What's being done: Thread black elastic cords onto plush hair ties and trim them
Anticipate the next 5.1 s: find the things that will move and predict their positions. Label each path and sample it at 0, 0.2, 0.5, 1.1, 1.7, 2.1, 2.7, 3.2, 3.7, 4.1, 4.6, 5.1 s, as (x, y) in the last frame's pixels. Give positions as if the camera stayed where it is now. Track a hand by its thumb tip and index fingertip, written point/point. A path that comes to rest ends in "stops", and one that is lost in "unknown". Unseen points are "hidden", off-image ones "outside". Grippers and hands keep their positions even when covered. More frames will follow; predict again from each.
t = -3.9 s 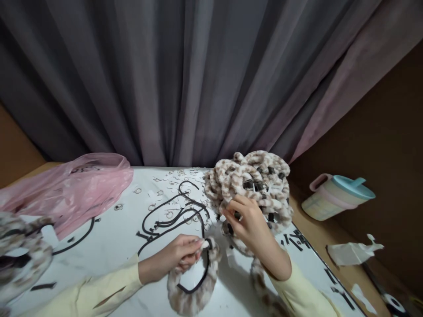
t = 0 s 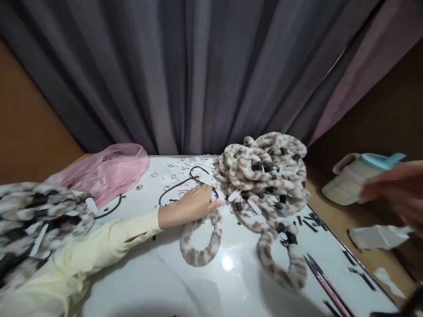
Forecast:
brown and white plush hair tie: (201, 238) (201, 238) (205, 242) (207, 227) (209, 222) (210, 227) (210, 231) (219, 223) (212, 222) (220, 218) (229, 222) (221, 222)
black elastic cord: hidden (328, 256) (267, 233) (260, 225) (231, 214) (228, 209) (239, 209) (245, 207) (242, 206) (240, 207) (232, 213) (228, 197)
left hand: (224, 200)/(212, 199) (220, 217)/(208, 216) (222, 212)/(210, 222) (224, 202)/(212, 206) (226, 207)/(219, 211) (225, 196)/(220, 208) (231, 208)/(225, 214) (222, 212)/(226, 212) (232, 221)/(226, 206) (221, 208)/(224, 205) (210, 223)/(231, 214) (216, 210)/(225, 206)

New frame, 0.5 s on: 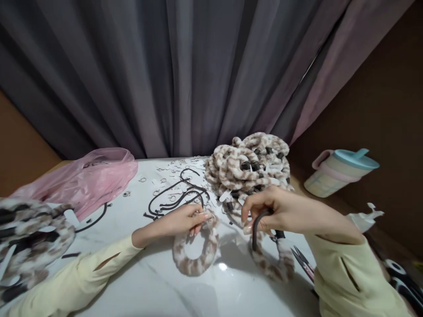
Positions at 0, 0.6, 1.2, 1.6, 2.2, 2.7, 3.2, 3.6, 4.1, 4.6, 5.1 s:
brown and white plush hair tie: (196, 246) (198, 230) (199, 225) (200, 230) (201, 234) (209, 225) (202, 225) (210, 220) (218, 223) (211, 224) (198, 217)
black elastic cord: (254, 231) (247, 224) (220, 215) (217, 210) (228, 209) (233, 206) (231, 207) (229, 207) (221, 214) (217, 198) (204, 224)
left hand: (213, 213)/(201, 224) (213, 204)/(202, 208) (216, 208)/(209, 212) (214, 197)/(210, 210) (220, 209)/(215, 216) (211, 213)/(216, 213) (221, 222)/(216, 207) (211, 210)/(214, 206) (200, 226)/(220, 215) (206, 212)/(214, 207) (206, 190)/(198, 192)
right hand: (248, 229)/(246, 227) (247, 239)/(221, 197) (221, 218)/(218, 218) (216, 212)/(214, 211) (219, 214)/(218, 215) (221, 212)/(219, 209) (220, 210)/(218, 210) (226, 208)/(216, 206) (233, 195)/(218, 199) (227, 198)/(209, 193) (213, 217)/(206, 189)

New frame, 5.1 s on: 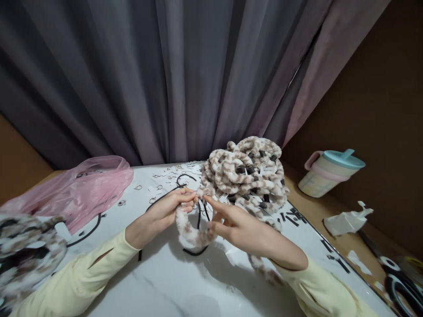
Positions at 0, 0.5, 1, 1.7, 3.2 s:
brown and white plush hair tie: (194, 224) (194, 222) (200, 206) (217, 231) (219, 239)
black elastic cord: (200, 231) (200, 216) (224, 251) (216, 217) (211, 230)
left hand: (201, 196)/(194, 198) (202, 193)/(199, 196) (198, 203)/(199, 201) (204, 230)/(216, 233) (214, 252)/(214, 253)
right hand: (209, 223)/(202, 195) (200, 206)/(199, 209) (206, 208)/(215, 222) (233, 206)/(223, 216) (217, 249)/(218, 248)

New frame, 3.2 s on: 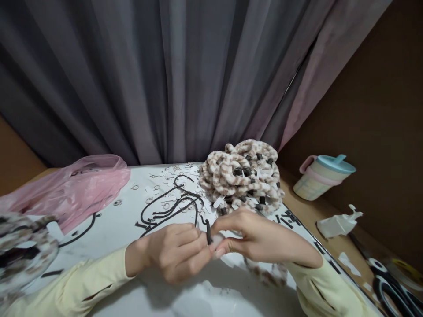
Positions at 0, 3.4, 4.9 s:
brown and white plush hair tie: (216, 240) (192, 227) (200, 213)
black elastic cord: (208, 231) (196, 230) (201, 213)
left hand: (211, 253)/(211, 254) (197, 189)/(192, 198) (196, 201)/(200, 206)

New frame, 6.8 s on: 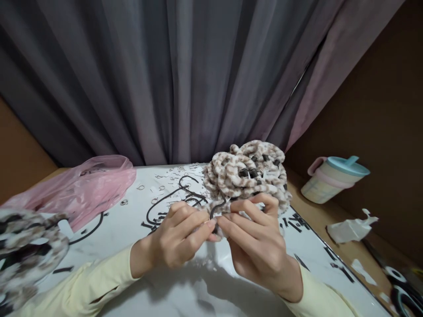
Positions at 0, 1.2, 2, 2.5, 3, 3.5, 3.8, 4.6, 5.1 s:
brown and white plush hair tie: (215, 225) (211, 221) (195, 221) (204, 212) (201, 233) (207, 242) (205, 234) (211, 242) (208, 229)
black elastic cord: (217, 209) (210, 214) (199, 209) (200, 224) (207, 209) (211, 212) (211, 206) (216, 211) (211, 214)
left hand: (213, 232)/(212, 225) (209, 214)/(212, 217) (201, 189)/(195, 203) (200, 200)/(198, 216) (204, 201)/(198, 218) (206, 210)/(202, 226) (211, 209)/(203, 222) (210, 221)/(208, 230) (208, 205)/(202, 220)
right hand: (233, 227)/(219, 226) (226, 216)/(217, 215) (193, 216)/(191, 221) (207, 225)/(212, 242) (222, 204)/(219, 215) (220, 207)/(222, 214) (216, 196)/(214, 201) (215, 223)/(231, 239) (218, 214)/(213, 212)

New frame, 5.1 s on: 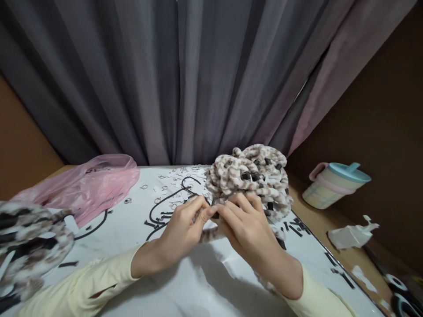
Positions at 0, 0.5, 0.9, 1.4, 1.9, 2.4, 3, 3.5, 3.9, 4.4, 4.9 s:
brown and white plush hair tie: (211, 229) (229, 240) (232, 236) (224, 234) (223, 222) (232, 242) (232, 247) (219, 228) (205, 223) (212, 215) (207, 235)
black elastic cord: (215, 215) (235, 218) (238, 215) (241, 211) (233, 201) (238, 210) (230, 214) (220, 219) (208, 216) (208, 224) (214, 216)
left hand: (212, 206)/(206, 220) (214, 242)/(223, 229) (212, 230)/(224, 235) (209, 228)/(221, 231) (213, 220)/(215, 230) (213, 238)/(218, 253) (219, 244)/(223, 243) (208, 219)/(215, 220) (209, 197)/(203, 206) (204, 207)/(205, 217) (212, 208)/(209, 220)
right hand: (222, 215)/(216, 213) (219, 253)/(214, 250) (220, 237)/(243, 249) (223, 233)/(222, 243) (224, 242)/(213, 211) (223, 209)/(225, 225) (209, 221)/(224, 234) (228, 202)/(233, 182) (203, 231)/(203, 229) (213, 233)/(228, 250) (240, 216)/(230, 221)

